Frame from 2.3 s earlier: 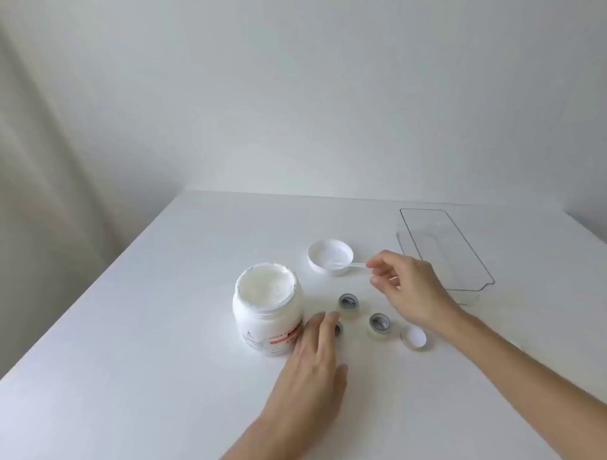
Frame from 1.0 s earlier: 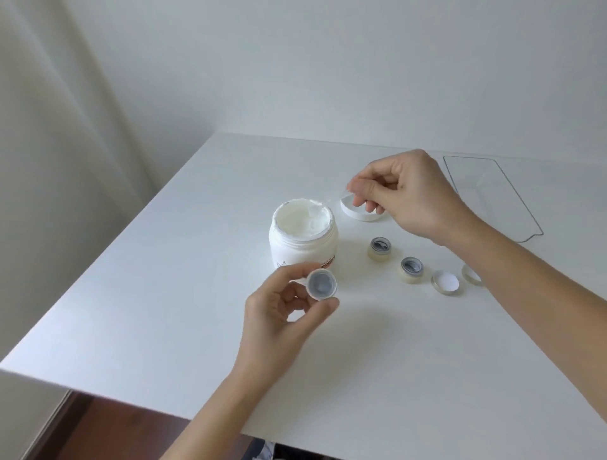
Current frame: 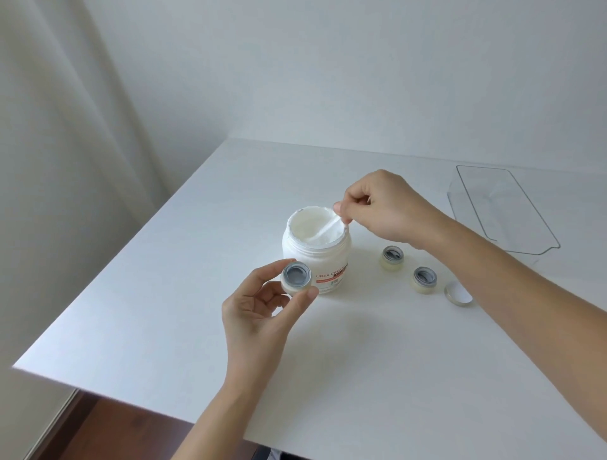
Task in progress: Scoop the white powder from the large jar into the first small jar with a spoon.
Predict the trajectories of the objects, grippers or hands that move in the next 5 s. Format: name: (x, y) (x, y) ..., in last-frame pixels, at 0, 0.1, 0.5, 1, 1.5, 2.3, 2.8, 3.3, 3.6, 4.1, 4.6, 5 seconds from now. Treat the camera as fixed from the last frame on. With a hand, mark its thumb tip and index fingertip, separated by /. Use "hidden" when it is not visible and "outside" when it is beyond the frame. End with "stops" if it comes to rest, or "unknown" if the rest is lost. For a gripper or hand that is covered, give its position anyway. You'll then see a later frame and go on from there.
translucent plastic spoon: (324, 229) (329, 224) (337, 206) (320, 233) (326, 243) (329, 220) (324, 230) (336, 189) (323, 203) (316, 230) (327, 232) (341, 211)
small cream jar with silver rim: (297, 278) (297, 276) (291, 258) (294, 252) (298, 251) (289, 255) (288, 257) (291, 249) (295, 245) (293, 244) stops
left hand: (315, 290)/(297, 264) (315, 290)/(297, 261) (309, 275)/(288, 248) (314, 265)/(292, 243) (316, 266)/(294, 243) (307, 270)/(288, 247) (306, 274)/(287, 249) (307, 264)/(289, 241) (310, 257)/(292, 237) (310, 256)/(292, 236) (310, 260)/(293, 238) (307, 263)/(291, 239)
right hand: (335, 203)/(349, 223) (344, 201)/(355, 223) (357, 193)/(367, 216) (345, 210)/(350, 226) (376, 225)/(354, 223) (335, 199)/(350, 208) (332, 203)/(355, 219) (358, 178)/(365, 194) (345, 182)/(356, 209) (342, 210)/(344, 215) (365, 221)/(359, 218) (375, 196)/(372, 201)

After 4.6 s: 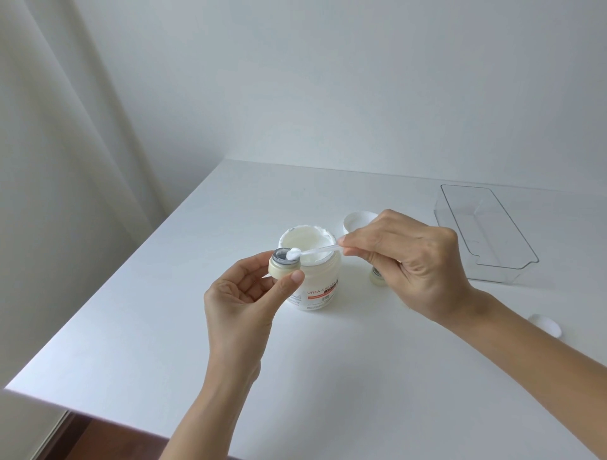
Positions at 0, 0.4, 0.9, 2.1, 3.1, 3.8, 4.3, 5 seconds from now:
translucent plastic spoon: (316, 250) (329, 230) (317, 245) (321, 254) (372, 260) (338, 243) (319, 234) (340, 276)
small cream jar with silver rim: (284, 264) (281, 265) (283, 272) (293, 281) (323, 315) (323, 314) (317, 308) (315, 305)
left hand: (299, 277)/(284, 256) (298, 280)/(282, 258) (300, 288)/(282, 263) (311, 298)/(293, 272) (338, 334)/(325, 302) (339, 334)/(325, 301) (330, 324)/(318, 293) (324, 320)/(313, 290)
right hand: (351, 240)/(345, 237) (359, 216)/(357, 221) (320, 217)/(326, 229) (345, 224)/(352, 246) (402, 250)/(399, 267) (308, 230)/(328, 234) (341, 209)/(349, 233) (357, 248)/(366, 275)

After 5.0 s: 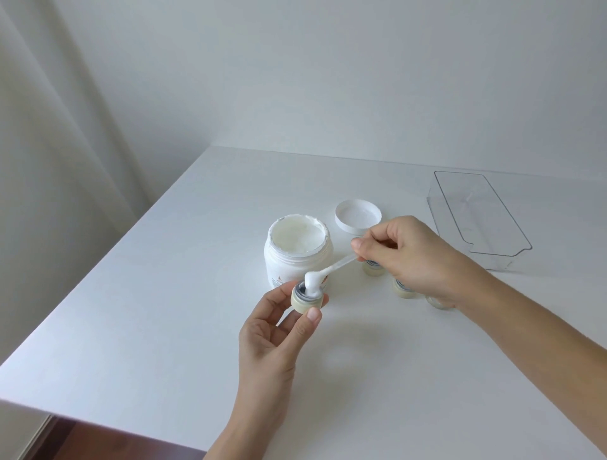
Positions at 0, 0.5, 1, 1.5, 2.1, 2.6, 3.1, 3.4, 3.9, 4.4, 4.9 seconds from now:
translucent plastic spoon: (333, 267) (333, 265) (339, 288) (351, 230) (328, 233) (313, 235) (325, 217) (327, 262) (337, 265) (326, 288) (345, 278)
left hand: (316, 313)/(305, 281) (315, 310)/(308, 285) (309, 310)/(311, 289) (314, 309)/(310, 282) (320, 317)/(307, 284) (323, 321)/(305, 286) (322, 319)/(309, 285) (319, 315)/(307, 282) (320, 315)/(309, 280) (314, 314)/(313, 292) (313, 309)/(312, 287)
right hand: (350, 238)/(360, 265) (361, 237)/(366, 255) (373, 277)/(378, 274) (384, 213)/(381, 229) (330, 200)/(309, 215) (324, 207)/(328, 218) (346, 209)/(340, 215) (347, 245)/(346, 254) (360, 237)/(357, 250) (369, 283)/(352, 275) (394, 268)/(382, 265)

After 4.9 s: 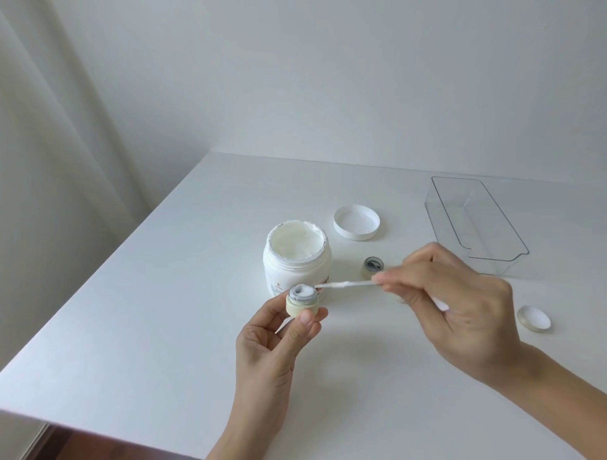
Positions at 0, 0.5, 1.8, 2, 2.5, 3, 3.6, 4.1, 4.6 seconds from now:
translucent plastic spoon: (343, 284) (293, 235) (323, 242) (326, 272) (335, 262) (327, 288) (357, 258) (347, 277) (345, 279)
small cream jar with silver rim: (302, 301) (308, 304) (300, 300) (302, 302) (303, 300) (303, 302) (302, 300) (313, 306) (317, 307)
left hand: (311, 315)/(311, 293) (315, 319)/(303, 294) (316, 325)/(304, 289) (317, 326)/(305, 289) (315, 320)/(308, 291) (303, 311)/(319, 304) (317, 320)/(309, 292) (326, 330)/(313, 289) (314, 316)/(320, 295)
right hand: (391, 274)/(379, 271) (292, 211)/(299, 213) (341, 223)/(345, 242) (346, 246)/(353, 268) (361, 236)/(363, 258) (363, 271)/(360, 272) (397, 244)/(398, 263) (373, 253)/(378, 276) (367, 254)/(369, 275)

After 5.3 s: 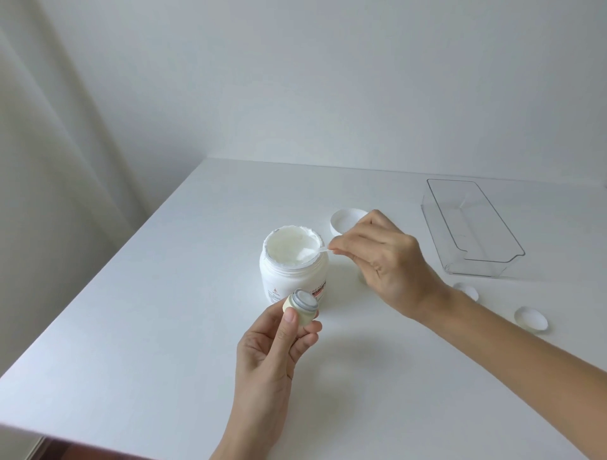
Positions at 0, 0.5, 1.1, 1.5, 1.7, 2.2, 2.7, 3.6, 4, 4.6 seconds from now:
translucent plastic spoon: (317, 251) (335, 245) (333, 238) (352, 226) (341, 259) (337, 281) (343, 278) (337, 296) (328, 276) (322, 254)
small cream jar with silver rim: (301, 307) (301, 306) (302, 306) (301, 305) (301, 306) (305, 310) (307, 311) (301, 309) (301, 310) (311, 316)
left hand: (292, 314)/(309, 301) (290, 312)/(307, 300) (294, 313)/(308, 296) (295, 313)/(305, 295) (292, 314)/(299, 290) (299, 311)/(311, 295) (292, 312)/(321, 307) (316, 330)/(292, 308) (315, 332)/(289, 309) (326, 343)/(305, 306)
right hand: (346, 245)/(335, 242) (369, 229)/(363, 230) (359, 218)/(355, 231) (380, 208)/(376, 220) (370, 243)/(365, 253) (363, 261)/(361, 275) (368, 255)/(365, 268) (361, 273)/(357, 286) (357, 263)/(349, 273) (358, 251)/(342, 252)

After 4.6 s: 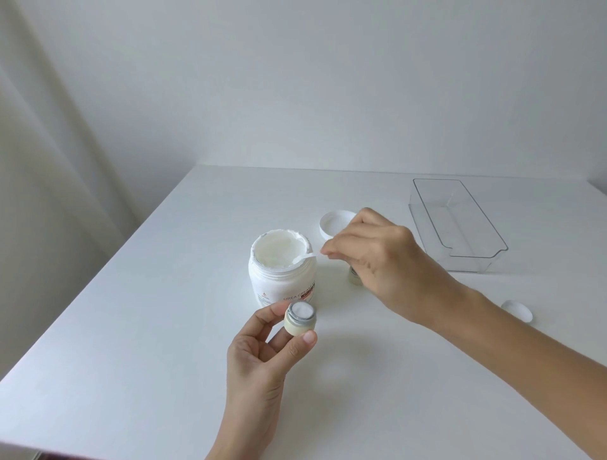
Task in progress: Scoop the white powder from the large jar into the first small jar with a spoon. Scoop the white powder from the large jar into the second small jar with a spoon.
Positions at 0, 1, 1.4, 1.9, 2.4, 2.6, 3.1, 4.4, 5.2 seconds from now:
translucent plastic spoon: (308, 256) (454, 256) (458, 260) (446, 249) (299, 244) (284, 244) (291, 246) (313, 299) (316, 239)
small cream jar with silver rim: (300, 318) (392, 333) stops
small cream jar with silver rim: (359, 273) (359, 273) (359, 273) (360, 277) (315, 327) (309, 324) (304, 319) (297, 313) (294, 311)
left hand: (314, 344)/(294, 308) (391, 341)/(375, 285) (363, 293)/(350, 245) (362, 285)/(352, 249) (337, 341)/(318, 314) (331, 341)/(313, 308) (324, 339)/(305, 308) (313, 334)/(297, 304) (308, 331)/(292, 302)
right hand: (343, 252)/(327, 253) (498, 262)/(483, 252) (491, 259)/(489, 265) (485, 248)/(470, 246) (312, 221)/(317, 229) (277, 219)/(286, 222) (291, 212)/(317, 226) (330, 272)/(334, 278) (346, 214)/(348, 224)

